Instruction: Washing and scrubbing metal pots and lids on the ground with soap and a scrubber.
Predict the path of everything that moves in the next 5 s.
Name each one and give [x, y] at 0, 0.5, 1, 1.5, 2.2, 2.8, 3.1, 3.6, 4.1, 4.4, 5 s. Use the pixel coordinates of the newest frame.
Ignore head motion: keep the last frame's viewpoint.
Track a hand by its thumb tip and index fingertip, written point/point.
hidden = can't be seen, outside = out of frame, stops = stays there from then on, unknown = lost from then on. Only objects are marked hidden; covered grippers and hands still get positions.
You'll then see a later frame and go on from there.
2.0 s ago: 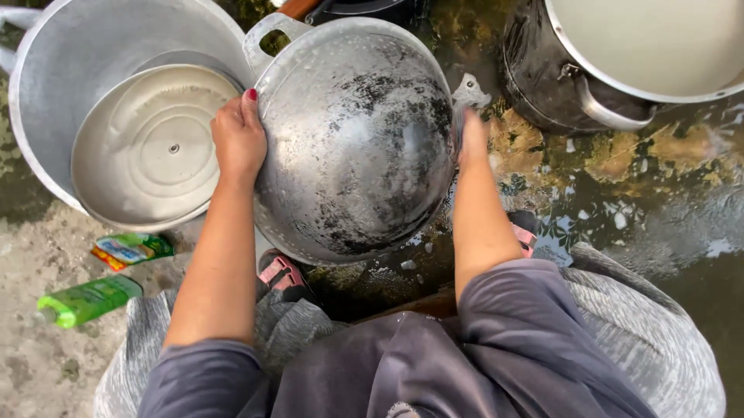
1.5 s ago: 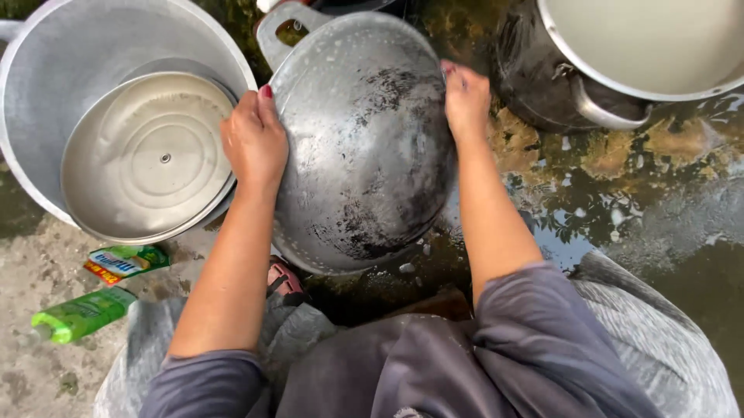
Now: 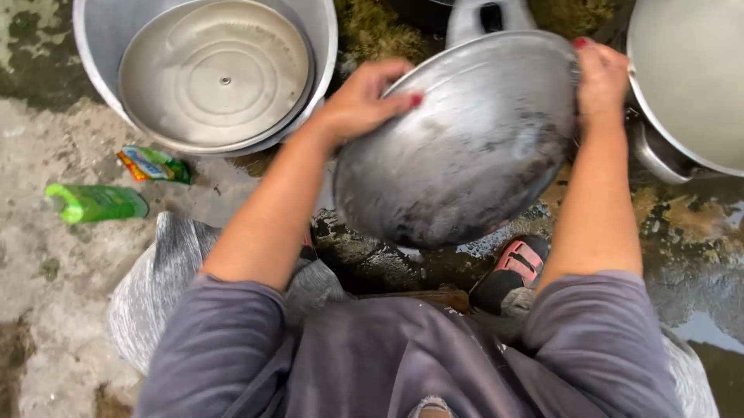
aluminium wok with burnt underside: [457, 139] [424, 103] [439, 78] [426, 86] [454, 79] [488, 55] [456, 75] [440, 91] [465, 85] stops
left hand: [403, 87]/[396, 82] [380, 46]/[369, 65] outside/[388, 16] outside/[375, 4] [416, 2]/[412, 3] [293, 0]/outside [336, 4]/[323, 36] [361, 23]/[351, 42] [415, 15]/[404, 37] [411, 7]/[399, 32] [410, 6]/[402, 33]
right hand: [589, 47]/[583, 55] [538, 110]/[520, 110] [429, 68]/[426, 48] [477, 72]/[477, 48] [459, 33]/[452, 2] outside [607, 82]/[584, 74] [561, 98]/[551, 101] [520, 37]/[522, 6] [510, 37]/[499, 19] [582, 20]/[569, 16]

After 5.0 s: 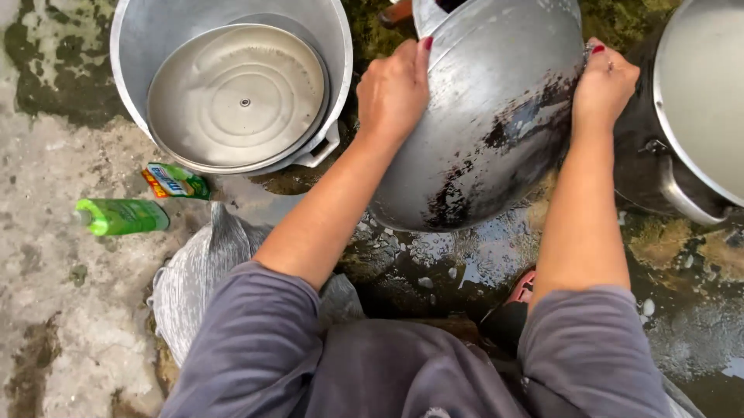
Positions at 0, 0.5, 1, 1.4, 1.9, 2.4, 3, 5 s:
aluminium wok with burnt underside: [479, 114] [469, 111] [498, 108] [479, 114] [465, 113] [453, 106] [453, 132] [482, 109]
left hand: [424, 43]/[416, 67] [428, 34]/[416, 62] [434, 35]/[432, 68] [423, 43]/[426, 79] [420, 51]/[408, 79] [401, 44]/[395, 65] [459, 21]/[457, 23] [518, 3]/[504, 3]
right hand: [594, 52]/[580, 48] [552, 56]/[550, 33] [467, 43]/[475, 35] [436, 57]/[439, 53] [580, 26]/[578, 36] [579, 190]/[588, 188] [659, 122]/[651, 118] outside

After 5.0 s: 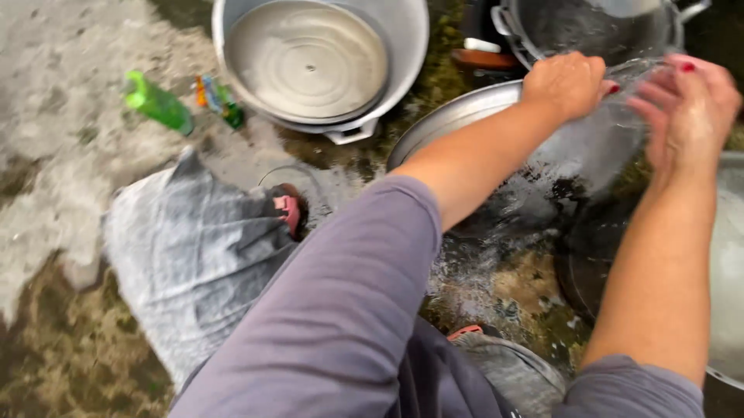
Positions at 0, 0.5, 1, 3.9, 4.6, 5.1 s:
aluminium wok with burnt underside: [541, 163] [532, 180] [484, 173] [550, 166] [525, 150] [561, 111]
left hand: [600, 82]/[588, 80] [556, 86]/[551, 71] [505, 107]/[488, 52] [520, 91]/[524, 82] [520, 54]/[520, 42] unknown

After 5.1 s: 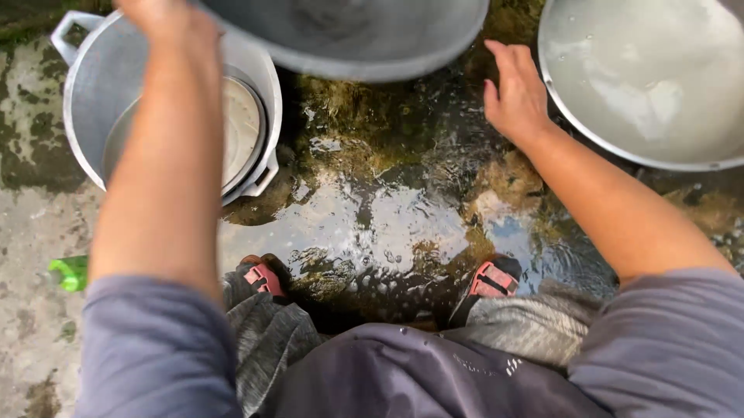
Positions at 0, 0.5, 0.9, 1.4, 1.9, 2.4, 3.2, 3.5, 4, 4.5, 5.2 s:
aluminium wok with burnt underside: [394, 50] outside outside stops
stacked round steel pot lids: [230, 137] [230, 137] [230, 137] [136, 202] [187, 199] [273, 198] [353, 191] [352, 198] [293, 219] [296, 217] [330, 244]
right hand: [488, 85]/[487, 44] [472, 122]/[458, 94] [421, 192]/[411, 183] [255, 187]/[277, 178] [311, 194]/[316, 183] [400, 203]/[405, 197] [468, 221]/[478, 222] [447, 217]/[480, 201] [342, 234]/[340, 224] [383, 208]/[383, 194] [354, 286]/[360, 270]

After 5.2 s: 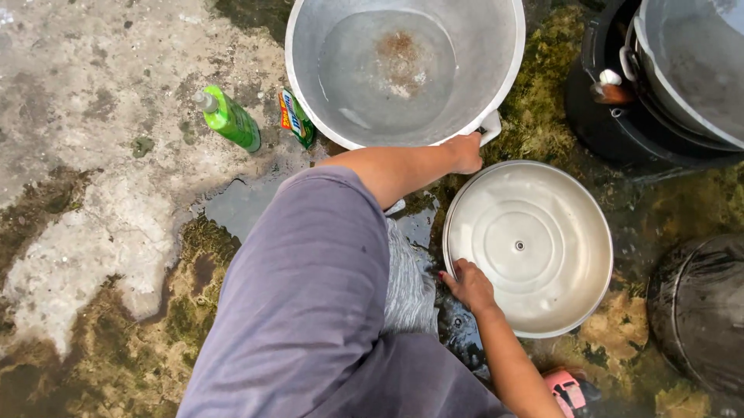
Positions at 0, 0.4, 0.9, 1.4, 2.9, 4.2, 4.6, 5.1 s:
aluminium wok with burnt underside: [701, 64] [701, 64] [701, 64] [701, 64] [701, 64] [701, 64] [701, 64] outside
stacked round steel pot lids: [527, 247] [523, 253] [521, 251] [523, 251] [512, 248] [535, 263] stops
left hand: [475, 159]/[474, 145] [463, 176]/[494, 134] [455, 176]/[493, 138] [433, 181]/[470, 154] [415, 159]/[410, 132] [529, 105]/[543, 77] [661, 124]/[644, 113] [686, 135]/[648, 134]
right hand: [444, 276]/[456, 267] [470, 260]/[481, 241] [461, 281]/[485, 244] [460, 280]/[486, 244] [452, 278]/[478, 244] [488, 247]/[503, 235] [676, 211]/[684, 201] [695, 160]/[679, 154]

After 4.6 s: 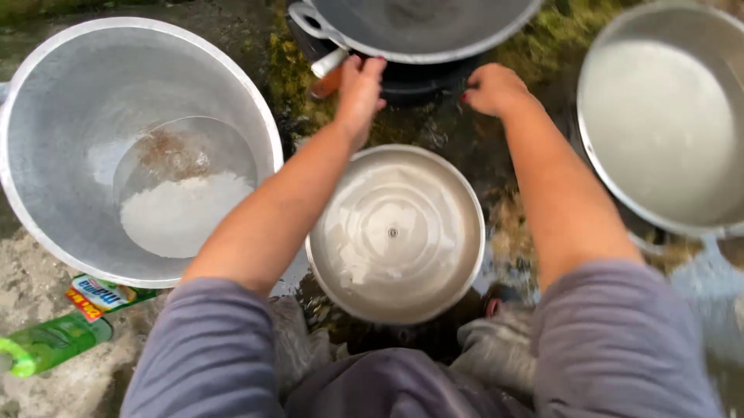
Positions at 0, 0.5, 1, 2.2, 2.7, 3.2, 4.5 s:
aluminium wok with burnt underside: [421, 19] [446, 15] [430, 36] [420, 29] [407, 30] hidden hidden
stacked round steel pot lids: [394, 233] [394, 233] [394, 233] [394, 233] [394, 233] [394, 233] [388, 179]
dark metal pan with loop handles: hidden hidden [420, 51] [414, 65] [403, 50] hidden hidden
left hand: [379, 62]/[371, 55] [415, 49]/[405, 57] [365, 29]/[372, 37] [364, 51]/[360, 41] [407, 124]/[407, 71] [398, 129]/[407, 80] [338, 209]/[300, 196]
right hand: [469, 106]/[471, 92] [453, 53]/[444, 54] [460, 94]/[449, 82] [458, 66]/[454, 67] [479, 17]/[465, 23] unknown

